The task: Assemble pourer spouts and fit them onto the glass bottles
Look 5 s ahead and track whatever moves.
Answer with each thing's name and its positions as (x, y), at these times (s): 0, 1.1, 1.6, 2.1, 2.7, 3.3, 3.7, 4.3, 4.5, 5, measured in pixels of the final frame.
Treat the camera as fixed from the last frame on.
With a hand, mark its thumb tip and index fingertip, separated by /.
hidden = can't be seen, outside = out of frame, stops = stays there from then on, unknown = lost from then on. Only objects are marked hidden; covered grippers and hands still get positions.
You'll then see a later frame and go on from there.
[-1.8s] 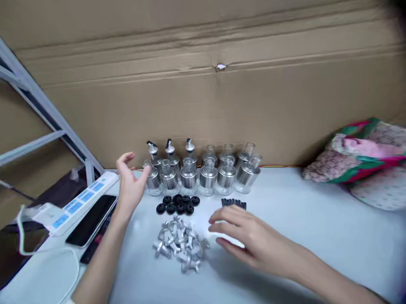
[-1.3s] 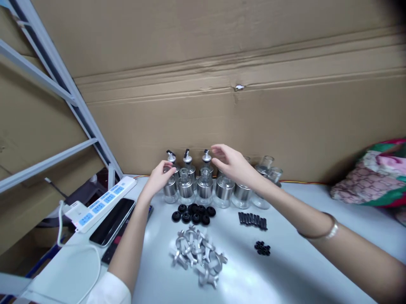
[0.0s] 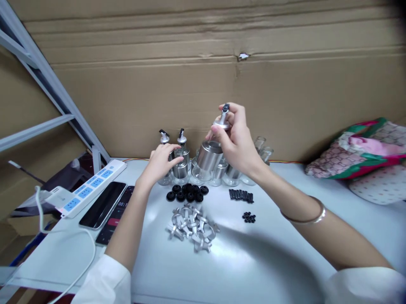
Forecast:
glass bottle with steel sleeve: (209, 157) (228, 182) (223, 187) (232, 200) (237, 225) (226, 192) (209, 166) (201, 169) (201, 170) (202, 165)
silver pourer spout: (222, 122) (242, 157) (228, 161) (244, 167) (260, 163) (258, 169) (224, 146) (210, 155) (208, 155) (206, 155)
black spout lever: (226, 108) (251, 148) (233, 151) (253, 155) (263, 157) (276, 158) (229, 140) (208, 151) (206, 151) (204, 150)
left hand: (182, 158)/(181, 150) (243, 197)/(229, 171) (241, 190)/(224, 170) (246, 216)/(248, 192) (254, 239)/(258, 225) (248, 205)/(231, 179) (199, 156)/(190, 141) (192, 163)/(198, 160) (193, 165)/(198, 165) (204, 175)/(205, 179)
right hand: (214, 127)/(216, 108) (233, 163)/(236, 147) (252, 161)/(247, 143) (227, 169)/(229, 174) (259, 162)/(244, 172) (235, 179)/(242, 174) (213, 151)/(217, 148) (209, 158)/(203, 153) (208, 158)/(202, 155) (205, 158)/(201, 156)

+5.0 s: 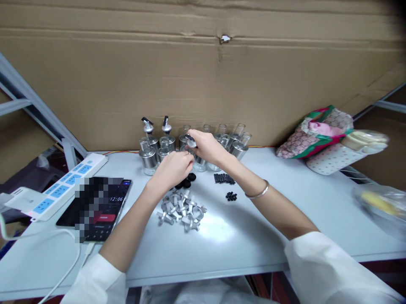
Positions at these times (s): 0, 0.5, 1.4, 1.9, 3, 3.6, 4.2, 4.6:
silver pourer spout: (191, 142) (216, 159) (216, 194) (211, 186) (211, 187) (216, 190) (221, 197) (218, 197)
black ribbed stopper: hidden hidden (211, 196) (203, 190) (204, 191) (208, 192) (212, 199) (209, 198)
black spout lever: (189, 137) (227, 152) (224, 188) (246, 172) (237, 180) stops
left hand: (190, 161)/(192, 166) (210, 171)/(210, 162) (219, 197)/(208, 201) (209, 189)/(206, 191) (211, 189)/(203, 195) (215, 189)/(210, 199) (214, 196)/(210, 201) (211, 198)/(210, 198)
right hand: (190, 145)/(187, 144) (217, 155)/(207, 155) (219, 185)/(219, 193) (237, 166)/(237, 174) (223, 188)/(218, 185) (227, 190)/(223, 195) (225, 196)/(225, 203) (223, 199)/(217, 199)

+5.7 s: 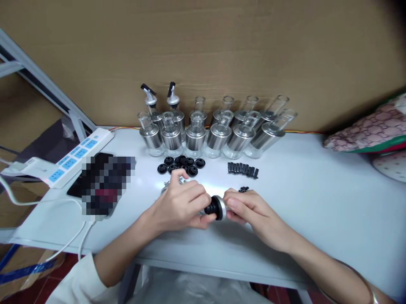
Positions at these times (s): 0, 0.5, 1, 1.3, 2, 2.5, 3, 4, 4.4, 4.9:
silver pourer spout: (222, 208) (213, 226) (204, 218) (227, 178) (214, 180) (204, 192) (202, 191) (199, 190) stops
black ribbed stopper: (213, 208) (202, 222) (192, 214) (163, 165) (163, 169) stops
pile of silver spouts: (185, 197) (185, 197) (185, 197) (185, 197) (185, 197) (184, 200) (180, 198) (177, 202) stops
left hand: (218, 212)/(203, 206) (198, 228)/(191, 217) (186, 216)/(177, 216) (164, 168)/(154, 173) (171, 176)/(167, 162) (183, 225)/(172, 180) (179, 218)/(173, 183) (136, 138)/(111, 105) (101, 70)/(67, 30) (148, 114)/(147, 101)
right hand: (225, 199)/(236, 224) (211, 211)/(232, 241) (207, 223)/(214, 236) (232, 186)/(225, 190) (218, 187)/(215, 184) (202, 217)/(204, 174) (188, 218)/(183, 183) (213, 161)/(218, 129) (204, 93)/(197, 59) (168, 97)/(172, 90)

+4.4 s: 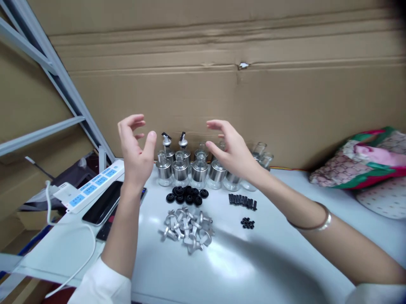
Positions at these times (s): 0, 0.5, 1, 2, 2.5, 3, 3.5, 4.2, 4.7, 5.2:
glass bottle with steel sleeve: (185, 156) (184, 155) (197, 114) (235, 186) (233, 203) (226, 214) (213, 196) (187, 168) (185, 168) (188, 167)
glass bottle with steel sleeve: (181, 169) (181, 169) (181, 170) (188, 154) stops
silver pourer spout with black stopper: (183, 141) (184, 140) (235, 62) (260, 149) (238, 169) (243, 171) (296, 148) (325, 144) (299, 149) (259, 167)
black spout lever: (182, 135) (183, 135) (249, 47) (275, 138) (247, 160) (255, 164) (308, 134) (348, 127) (318, 132) (262, 154)
small black spout cap: hidden hidden hidden (267, 130) (239, 153) (247, 155) (302, 132) (341, 125) (310, 128) (253, 148)
left hand: (155, 133)/(145, 117) (168, 152)/(168, 143) (174, 158)/(180, 154) (229, 165)/(228, 167) (243, 179)/(246, 164) (248, 176)/(246, 184) (219, 157)/(226, 167) (187, 143)/(189, 147) (184, 153)/(189, 154) (197, 154)/(198, 147)
right hand: (209, 143)/(205, 126) (182, 141)/(184, 136) (231, 67)/(210, 70) (263, 148)/(251, 147) (242, 164)/(228, 166) (249, 169)/(235, 173) (305, 138)/(296, 145) (345, 136)/(325, 138) (312, 139)/(294, 140) (252, 162)/(248, 148)

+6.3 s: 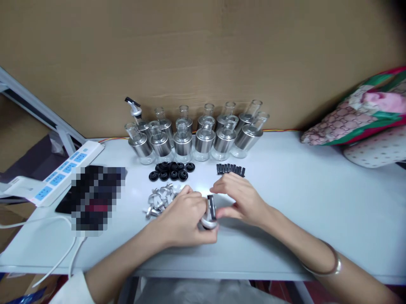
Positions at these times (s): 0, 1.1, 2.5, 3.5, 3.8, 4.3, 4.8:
black spout lever: (243, 171) (243, 171) (243, 171) (243, 171) (243, 171) (239, 171) (236, 167)
silver pourer spout with black stopper: (209, 219) (214, 239) (202, 224) (202, 221) (197, 216) (187, 206) (194, 207)
black spout lever: (212, 206) (216, 223) (251, 173) (252, 171) (250, 172) (243, 174) (238, 173)
small black spout cap: hidden hidden (196, 209) (190, 213) (180, 212) (168, 201) (183, 191)
left hand: (217, 227)/(203, 224) (226, 245)/(205, 240) (217, 229)/(199, 223) (212, 224)/(202, 215) (201, 214)/(202, 205) (193, 207)/(194, 199) (194, 214)/(194, 214)
right hand: (214, 224)/(211, 197) (214, 229)/(220, 218) (251, 166)/(261, 178) (256, 171)/(258, 179) (255, 171)/(251, 171) (250, 177)/(240, 171) (239, 169)/(235, 169)

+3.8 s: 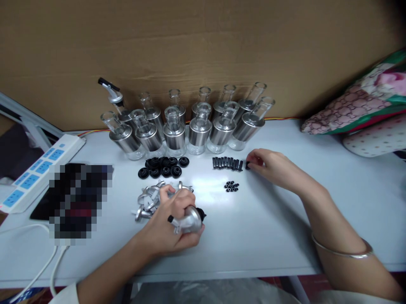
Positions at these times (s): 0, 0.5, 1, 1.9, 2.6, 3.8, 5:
silver pourer spout with black stopper: (190, 221) (179, 211) (187, 210) (201, 219) (198, 215) stops
black spout lever: (247, 165) (240, 169) (235, 169) (238, 168) stops
small black spout cap: (171, 219) (157, 207) (175, 193) (215, 204) (240, 167) (232, 182) (236, 185)
left hand: (194, 218)/(195, 209) (186, 212)/(186, 203) (188, 219)/(187, 219) (211, 238)/(199, 217) (206, 226)/(196, 205) stops
right hand: (252, 164)/(248, 164) (247, 172)/(237, 165) (237, 165)/(232, 164) (216, 210)/(210, 207) (241, 169)/(237, 166) (241, 192)/(230, 186) (248, 167)/(244, 167)

